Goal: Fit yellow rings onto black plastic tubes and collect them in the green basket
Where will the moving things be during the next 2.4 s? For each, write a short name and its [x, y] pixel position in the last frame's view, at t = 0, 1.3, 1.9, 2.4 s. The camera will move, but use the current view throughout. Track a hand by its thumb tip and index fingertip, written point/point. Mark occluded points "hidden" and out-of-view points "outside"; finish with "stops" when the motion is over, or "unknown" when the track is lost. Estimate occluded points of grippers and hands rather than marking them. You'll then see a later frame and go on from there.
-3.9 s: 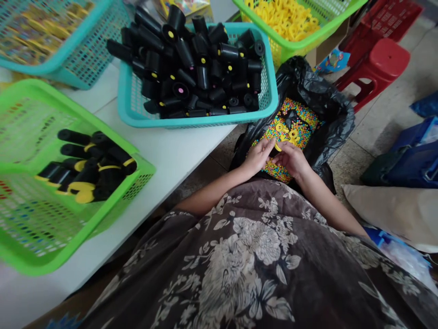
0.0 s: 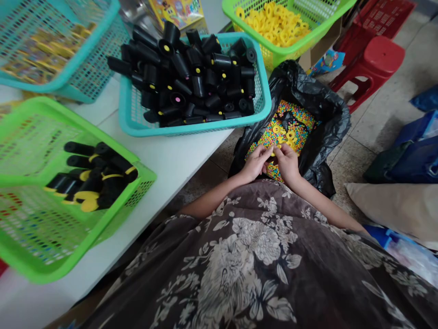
black plastic tube: [270, 157] [271, 152] [275, 152] [278, 151]
left hand: [273, 147]/[268, 156] [281, 156]/[272, 155] [276, 144]/[268, 157] [271, 140]/[270, 150]
right hand: [272, 143]/[276, 153] [280, 141]/[280, 158] [274, 142]/[273, 153] [264, 152]/[272, 143]

